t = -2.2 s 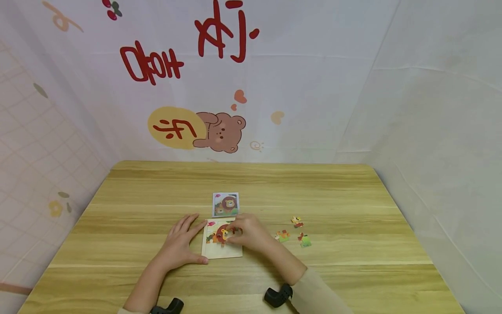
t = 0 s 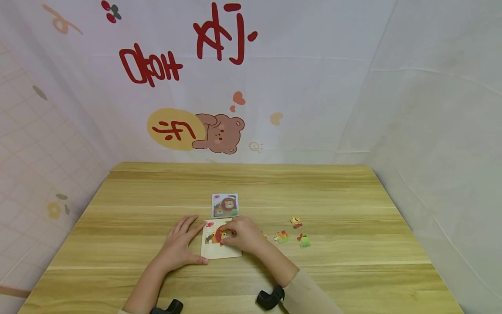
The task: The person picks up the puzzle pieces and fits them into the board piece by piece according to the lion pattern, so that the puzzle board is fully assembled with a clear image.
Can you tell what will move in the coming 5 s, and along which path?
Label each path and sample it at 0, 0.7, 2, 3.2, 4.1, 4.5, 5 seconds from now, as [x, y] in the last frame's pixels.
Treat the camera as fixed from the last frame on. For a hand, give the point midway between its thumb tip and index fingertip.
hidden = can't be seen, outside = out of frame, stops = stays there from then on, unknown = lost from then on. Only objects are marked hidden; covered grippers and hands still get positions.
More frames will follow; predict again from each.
lion face puzzle piece: [296, 222] [296, 222] [296, 222] [296, 222] [275, 224] [259, 229] [244, 233]
right hand: [218, 239] [247, 230] [298, 229] [298, 230] [280, 231] [265, 235] [248, 238]

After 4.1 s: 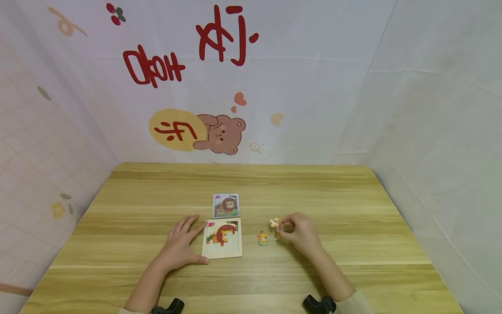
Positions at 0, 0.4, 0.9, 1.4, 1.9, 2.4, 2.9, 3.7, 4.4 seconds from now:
lion face puzzle piece: [275, 224] [260, 229] [244, 233] [234, 236] [232, 236] [232, 236] [232, 236] [232, 236] hidden
right hand: [281, 231] [266, 234] [248, 238] [238, 240] [235, 240] [234, 240] [229, 238] [228, 240] unknown

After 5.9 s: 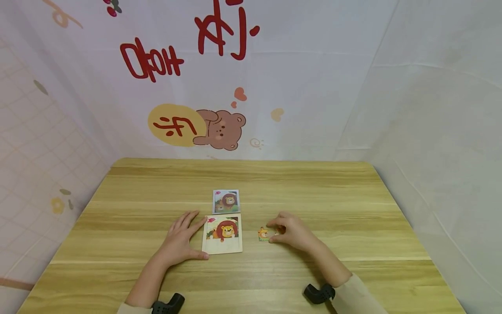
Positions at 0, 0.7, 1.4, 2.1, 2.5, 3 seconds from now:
orange lion cub puzzle piece: [264, 234] [262, 233] [249, 230] [224, 236] [216, 240] hidden
right hand: [268, 237] [265, 239] [251, 235] [227, 241] [218, 245] unknown

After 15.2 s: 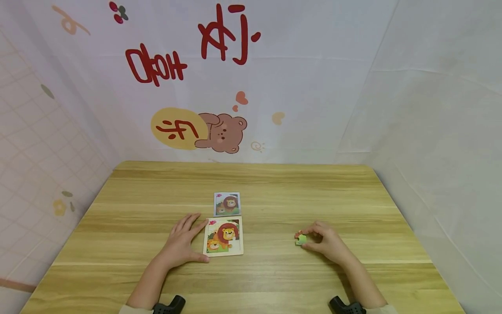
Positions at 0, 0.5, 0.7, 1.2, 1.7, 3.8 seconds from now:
green puzzle piece with red tip: [301, 239] [289, 238] [282, 239] [261, 243] [243, 244] [235, 245]
right hand: [302, 244] [291, 244] [283, 245] [262, 248] [243, 249] [233, 248]

